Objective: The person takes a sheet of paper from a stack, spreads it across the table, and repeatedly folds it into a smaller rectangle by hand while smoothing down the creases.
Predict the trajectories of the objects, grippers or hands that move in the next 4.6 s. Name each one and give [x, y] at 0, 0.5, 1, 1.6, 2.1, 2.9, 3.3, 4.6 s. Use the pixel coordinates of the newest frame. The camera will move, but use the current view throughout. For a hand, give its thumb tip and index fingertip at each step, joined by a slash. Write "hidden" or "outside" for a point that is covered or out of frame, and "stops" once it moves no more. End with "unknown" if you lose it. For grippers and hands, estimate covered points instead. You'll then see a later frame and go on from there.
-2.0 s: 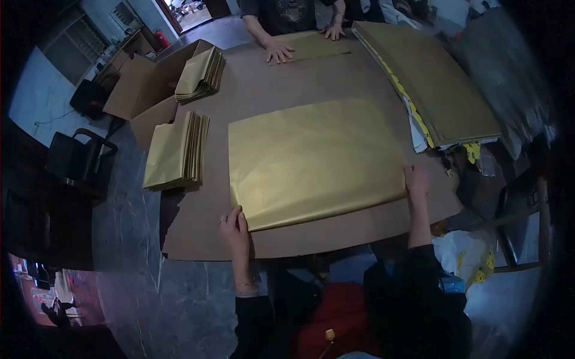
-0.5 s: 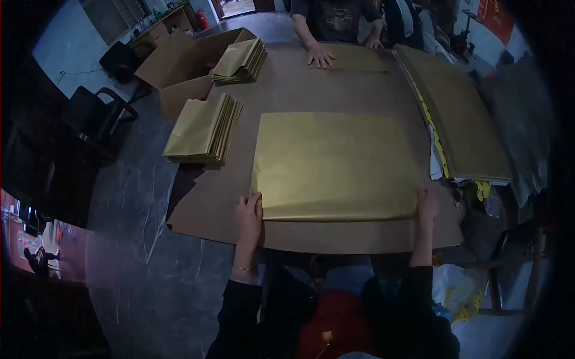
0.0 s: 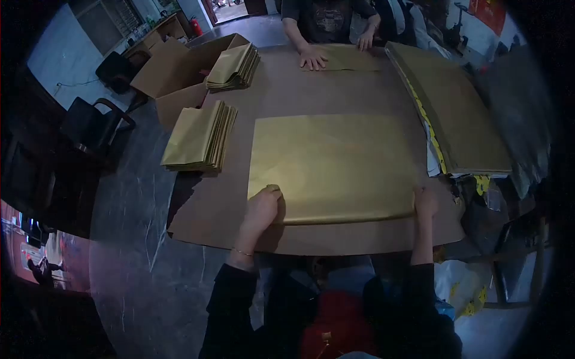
left hand: [276, 197]/[280, 192] [302, 193]/[292, 184] [306, 194]/[305, 170] [311, 198]/[303, 172] [311, 198]/[302, 171] [313, 201]/[303, 171] [314, 201]/[303, 171] [317, 213]/[302, 169]
right hand: [416, 185]/[422, 191] [415, 187]/[420, 194] [416, 185]/[421, 191] [417, 187]/[420, 191] [419, 193]/[428, 183] [318, 171]/[320, 157] [380, 133]/[386, 124] [342, 191]/[346, 173]

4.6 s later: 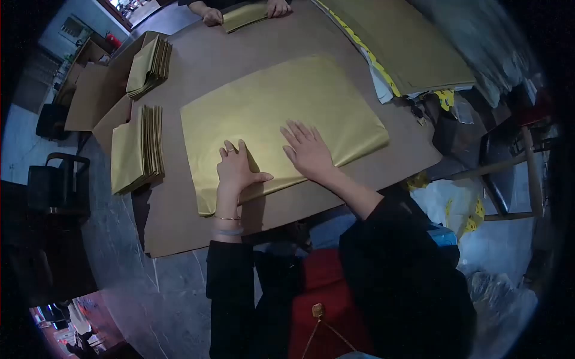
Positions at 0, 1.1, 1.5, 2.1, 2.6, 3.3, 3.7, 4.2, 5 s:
gold paper sheet: [283, 127] [270, 129] [263, 133] [268, 130] [275, 128] [281, 129] [279, 128] [280, 130] [274, 131]
left hand: [269, 180]/[238, 141] [270, 180]/[238, 142] [271, 171]/[253, 152] [239, 182]/[219, 167] [236, 182]/[219, 166] [232, 183]/[220, 166] [222, 206]/[207, 182] [207, 213]/[188, 195] [267, 218]/[230, 205]
right hand: [286, 149]/[284, 128] [330, 134]/[330, 117] [329, 132]/[328, 114] [332, 132]/[331, 114] [254, 199]/[250, 175] [367, 155]/[369, 136] [372, 151]/[376, 131] stops

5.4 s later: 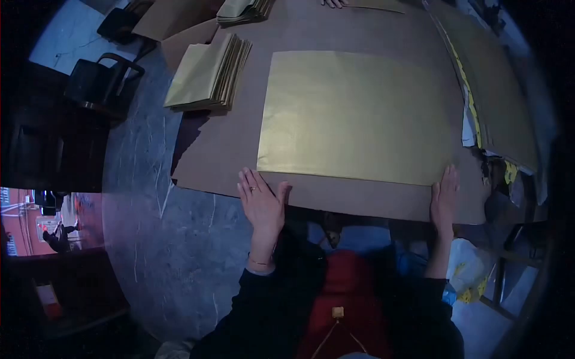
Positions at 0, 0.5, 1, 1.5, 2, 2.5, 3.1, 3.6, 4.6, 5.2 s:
gold paper sheet: [362, 115] [360, 115] [367, 119] [354, 113] [313, 103] [307, 111] stops
left hand: [285, 184]/[251, 170] [360, 205]/[349, 174] [359, 205]/[350, 174] [359, 204]/[354, 177] [359, 202]/[357, 180] [358, 202]/[359, 179] [286, 199]/[284, 190] [285, 187]/[273, 168] [286, 186]/[263, 168] unknown
right hand: [436, 183]/[448, 166] [443, 184]/[456, 172] [456, 190]/[449, 190] [452, 166]/[445, 158] [287, 138]/[283, 117] [284, 167]/[274, 146] [290, 166]/[281, 144] [294, 168]/[291, 143] [280, 171]/[278, 144] [277, 170]/[274, 143]

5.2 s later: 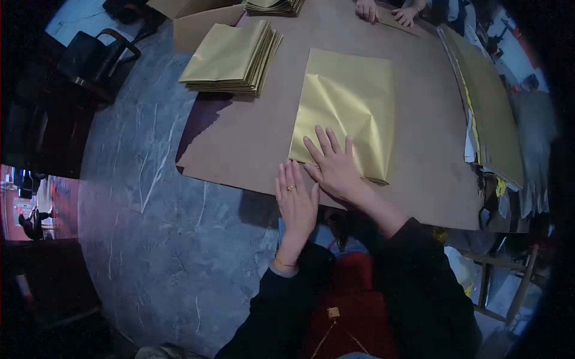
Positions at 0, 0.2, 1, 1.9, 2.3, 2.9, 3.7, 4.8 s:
right hand: [307, 167]/[308, 138] [307, 166]/[308, 139] [307, 166]/[309, 139] [332, 145]/[355, 126] [335, 144]/[359, 126] [333, 145]/[356, 126] [339, 149]/[350, 125] [386, 101]/[389, 88]

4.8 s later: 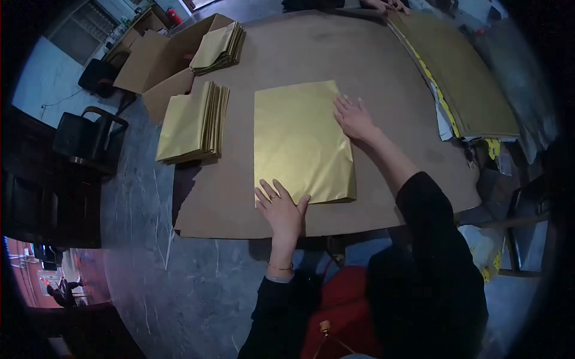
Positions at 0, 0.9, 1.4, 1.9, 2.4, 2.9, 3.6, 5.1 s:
gold paper sheet: [302, 142] [303, 143] [301, 143] [301, 144] [301, 145] [302, 145] [303, 144] [332, 130]
left hand: [306, 197]/[273, 181] [305, 196]/[272, 181] [305, 196]/[272, 181] [306, 197]/[273, 180] [306, 196]/[272, 180] [301, 192]/[275, 180] [349, 197]/[326, 172] [349, 203]/[330, 180]
right hand: [337, 115]/[337, 101] [350, 200]/[347, 175] [355, 197]/[348, 182] [365, 211]/[356, 190] [365, 196]/[357, 180] [365, 218]/[357, 198] [362, 182]/[354, 165] [392, 120]/[385, 115]

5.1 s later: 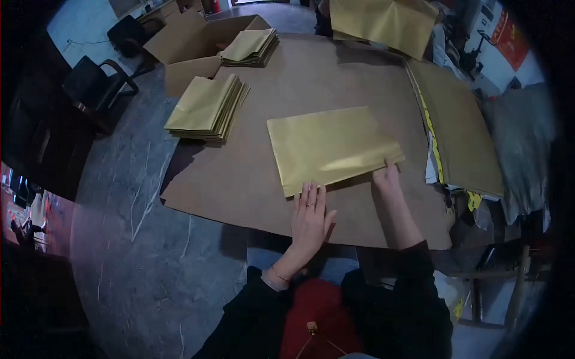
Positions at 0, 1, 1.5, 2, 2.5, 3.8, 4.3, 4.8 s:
gold paper sheet: [332, 148] [336, 223] [334, 195] [330, 188] stops
left hand: [332, 213]/[320, 187] [292, 241]/[313, 226] [294, 232]/[299, 217] [295, 212]/[284, 220] [294, 212]/[282, 221] [290, 220]/[281, 217] [314, 190]/[297, 167] [315, 189]/[298, 167]
right hand: [386, 154]/[381, 149] [375, 244]/[364, 228] [382, 219]/[377, 213] [370, 191]/[376, 200] stops

